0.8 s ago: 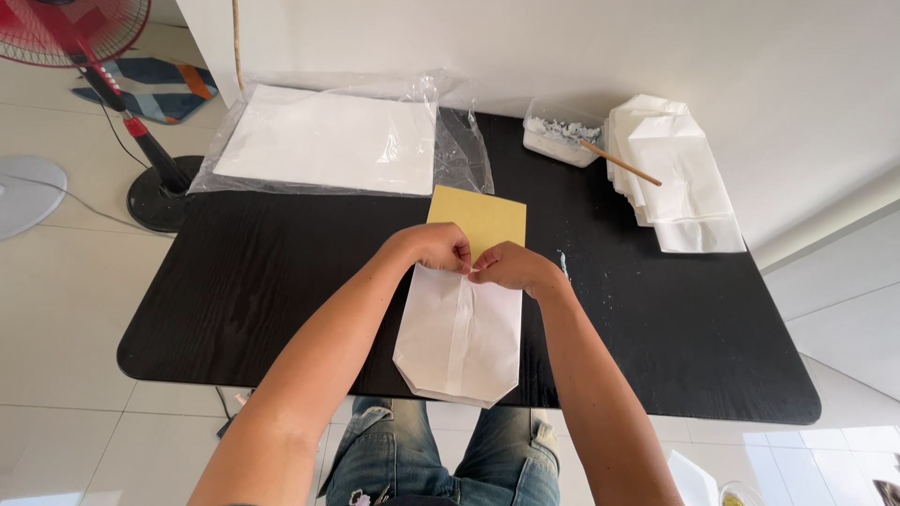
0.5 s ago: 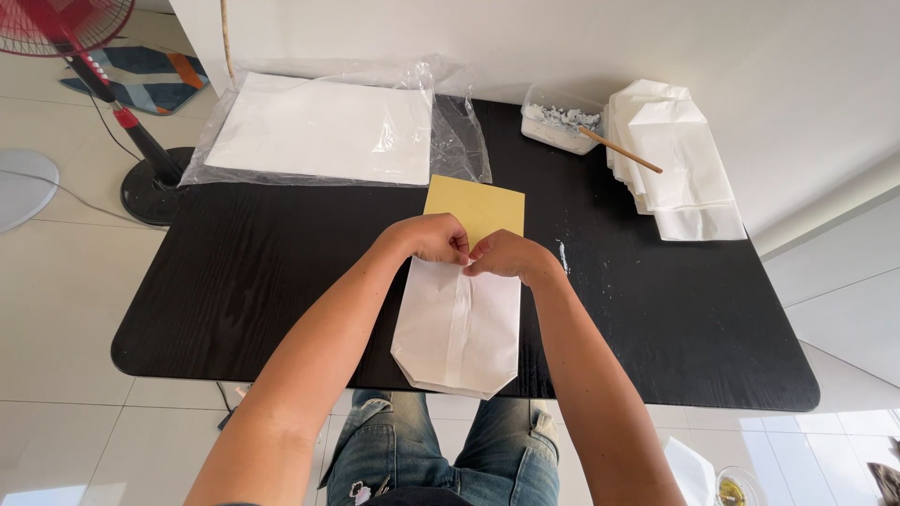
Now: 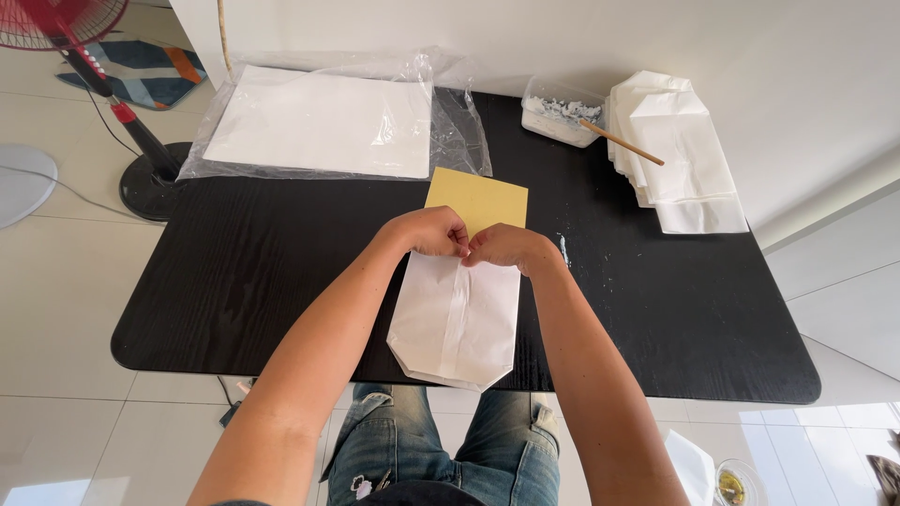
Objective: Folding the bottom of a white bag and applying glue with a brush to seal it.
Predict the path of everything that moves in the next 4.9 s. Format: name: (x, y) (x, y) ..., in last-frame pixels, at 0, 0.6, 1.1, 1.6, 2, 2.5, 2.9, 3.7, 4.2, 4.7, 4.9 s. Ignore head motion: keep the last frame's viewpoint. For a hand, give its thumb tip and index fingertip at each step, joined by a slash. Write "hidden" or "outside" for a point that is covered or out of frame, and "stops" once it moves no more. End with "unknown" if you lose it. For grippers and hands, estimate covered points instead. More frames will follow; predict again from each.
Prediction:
left hand: (466, 255)/(463, 255) (468, 258)/(466, 252) (469, 259)/(478, 247) (462, 255)/(474, 243) (459, 263)/(473, 244) (458, 261)/(476, 238) (465, 266)/(479, 245) (468, 266)/(480, 247) (467, 265)/(479, 246) (471, 276)/(472, 236) (466, 354)/(455, 304)
right hand: (461, 267)/(465, 255) (459, 267)/(466, 259) (468, 267)/(476, 255) (455, 266)/(468, 259) (460, 266)/(466, 260) (456, 271)/(467, 260) (452, 278)/(465, 261) (458, 276)/(463, 269) (460, 273)/(465, 264) (460, 279)/(466, 267) (479, 240)/(496, 225)

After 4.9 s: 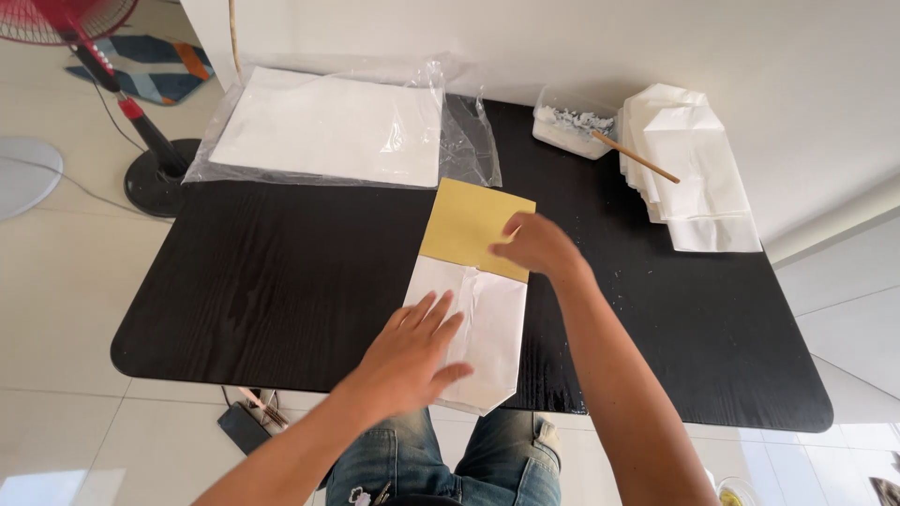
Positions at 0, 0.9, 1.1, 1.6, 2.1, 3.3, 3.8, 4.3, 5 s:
white paper bag: (464, 337) (471, 346) (452, 356) (448, 419) (449, 416) (447, 394) (433, 399) (418, 400) (325, 393)
yellow cardboard template: (475, 233) (502, 234) (503, 257) (469, 341) (467, 340) (478, 320) (480, 304) (478, 271) (463, 278)
left hand: (471, 371)/(461, 318) (468, 415)/(438, 329) (418, 423)/(397, 452) (428, 416)/(420, 464) (451, 420)/(455, 436) (441, 410)/(422, 439) (417, 439)/(401, 462) (389, 471)/(391, 488) (267, 445)/(301, 450)
right hand: (488, 253)/(505, 237) (526, 205)/(550, 193) (545, 251)/(558, 264) (462, 330)/(478, 330) (435, 362)/(472, 313) (493, 216)/(523, 252) (496, 207)/(525, 244) (489, 171)/(517, 211) (471, 187)/(492, 183)

